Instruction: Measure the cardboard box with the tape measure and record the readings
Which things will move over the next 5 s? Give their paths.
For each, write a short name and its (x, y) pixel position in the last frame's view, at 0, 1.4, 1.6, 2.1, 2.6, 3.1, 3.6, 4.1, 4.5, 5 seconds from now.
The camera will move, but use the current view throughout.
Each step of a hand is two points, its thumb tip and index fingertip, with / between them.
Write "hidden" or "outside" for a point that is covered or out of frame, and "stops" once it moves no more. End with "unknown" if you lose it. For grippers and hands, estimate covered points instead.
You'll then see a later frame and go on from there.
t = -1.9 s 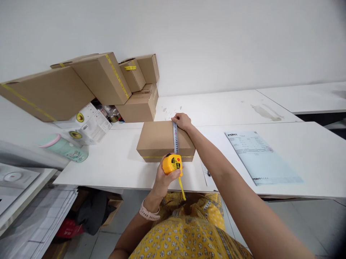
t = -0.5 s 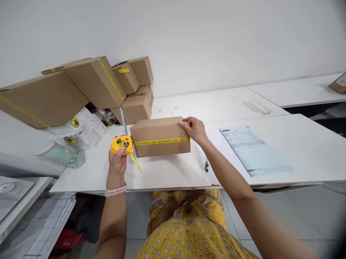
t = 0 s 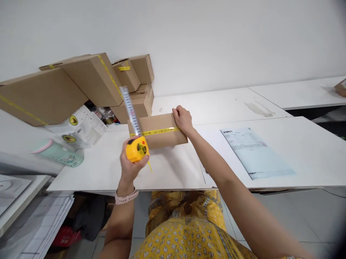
yellow tape measure: (137, 149) (169, 160) (169, 160) (169, 161) (166, 161) (166, 162) (160, 178) (173, 202) (186, 201) (143, 143)
left hand: (150, 155)/(139, 140) (177, 167)/(170, 152) (177, 167)/(170, 152) (176, 168)/(169, 153) (173, 168)/(167, 153) (173, 169)/(167, 154) (168, 185)/(160, 166) (176, 215)/(181, 190) (187, 212)/(192, 186) (152, 150)/(143, 138)
right hand: (175, 109)/(174, 115) (170, 113)/(160, 110) (170, 113)/(160, 110) (172, 113)/(160, 111) (172, 113)/(161, 110) (172, 114)/(161, 111) (174, 125)/(166, 120) (203, 140)/(195, 133) (212, 165)/(210, 160) (213, 156)/(216, 157)

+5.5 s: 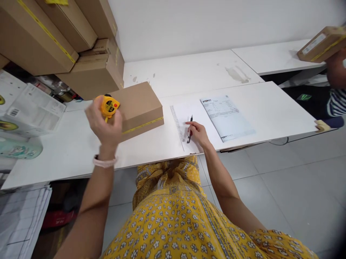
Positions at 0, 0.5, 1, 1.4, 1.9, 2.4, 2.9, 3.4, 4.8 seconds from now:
black and clear pen: (190, 129) (208, 128) (198, 136) (182, 138) (182, 145) (180, 143) stops
left hand: (123, 113)/(111, 103) (186, 161)/(189, 145) (172, 159)/(174, 151) (172, 158)/(174, 155) stops
right hand: (191, 126)/(186, 124) (203, 127)/(205, 125) (196, 132)/(192, 127) (175, 138)/(172, 141) (170, 142)/(173, 143) (170, 142)/(175, 146) stops

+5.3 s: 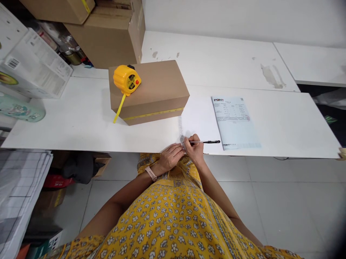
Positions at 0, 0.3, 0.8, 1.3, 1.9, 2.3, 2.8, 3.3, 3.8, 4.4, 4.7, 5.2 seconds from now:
black and clear pen: (202, 142) (204, 142) (203, 142) (203, 142) (203, 143) (204, 142) (205, 141) (205, 141) (205, 141) (206, 141) (206, 142) (207, 135)
left hand: (183, 154)/(185, 152) (182, 154)/(185, 152) (183, 154)/(186, 152) (183, 154)/(185, 153) (182, 154)/(186, 152) (183, 154)/(185, 152) (183, 155)/(186, 152) (183, 155)/(186, 152) (182, 155)/(186, 152) (183, 155)/(186, 152) (182, 154)/(186, 152) (167, 138)/(169, 132)
right hand: (185, 138)/(189, 144) (186, 138)/(190, 143) (186, 138)/(190, 144) (186, 138)/(190, 144) (187, 137)/(190, 143) (187, 138)/(190, 143) (188, 137)/(192, 143) (187, 137)/(191, 143) (188, 137)/(191, 143) (188, 137)/(192, 143) (189, 136)/(192, 143) (211, 129)/(207, 120)

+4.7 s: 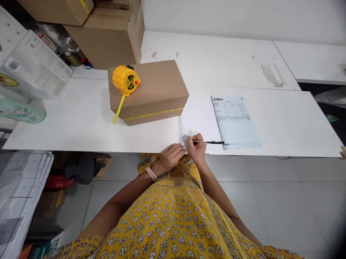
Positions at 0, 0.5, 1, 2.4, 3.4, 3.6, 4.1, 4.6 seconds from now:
yellow tape measure: (126, 80) (126, 80) (125, 78) (142, 109) (90, 79) (90, 79) (90, 82) (91, 83)
left hand: (183, 154)/(186, 152) (167, 138)/(169, 132) (143, 94)/(114, 65) (139, 114)/(135, 96) (84, 76)/(84, 65) (85, 78)/(84, 66) (86, 83)/(83, 70) (86, 83)/(84, 70)
right hand: (189, 136)/(192, 143) (211, 128)/(207, 120) (211, 127)/(209, 120) (156, 102)/(162, 120) (176, 72)/(180, 72) (175, 73)/(180, 76) (175, 73)/(180, 81) unknown

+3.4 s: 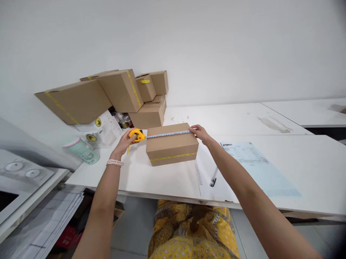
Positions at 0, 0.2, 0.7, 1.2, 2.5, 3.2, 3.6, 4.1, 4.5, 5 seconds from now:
small cardboard box with yellow tape stripe: (172, 144) (172, 144) (172, 144) (172, 144) (172, 144) (172, 144) (172, 144) (172, 144) (172, 144) (181, 150)
yellow tape measure: (137, 135) (137, 135) (137, 137) (137, 137) (177, 177) (197, 202) (196, 202) (193, 200) (141, 170) (143, 160)
left hand: (137, 135)/(137, 129) (137, 136)/(137, 130) (137, 138)/(136, 131) (137, 138)/(136, 132) (178, 179)/(177, 167) (203, 208)/(198, 182) (202, 205)/(198, 181) (199, 206)/(194, 180) (145, 170)/(140, 160) (140, 161)/(145, 148)

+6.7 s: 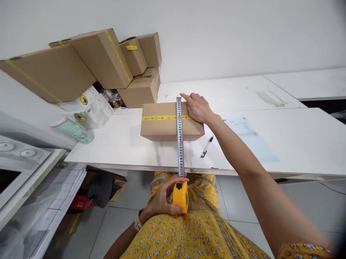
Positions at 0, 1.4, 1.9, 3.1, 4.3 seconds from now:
small cardboard box with yellow tape stripe: (171, 121) (171, 123) (170, 124) (171, 124) (173, 136)
yellow tape measure: (181, 196) (183, 207) (186, 209) (172, 203) (173, 202)
left hand: (185, 213)/(187, 181) (188, 227)/(191, 190) (190, 230)/(193, 193) (177, 223)/(179, 185) (171, 222)/(183, 188)
right hand: (186, 102)/(181, 95) (180, 105)/(180, 103) (181, 107)/(180, 104) (181, 108)/(181, 101) (246, 122)/(225, 110)

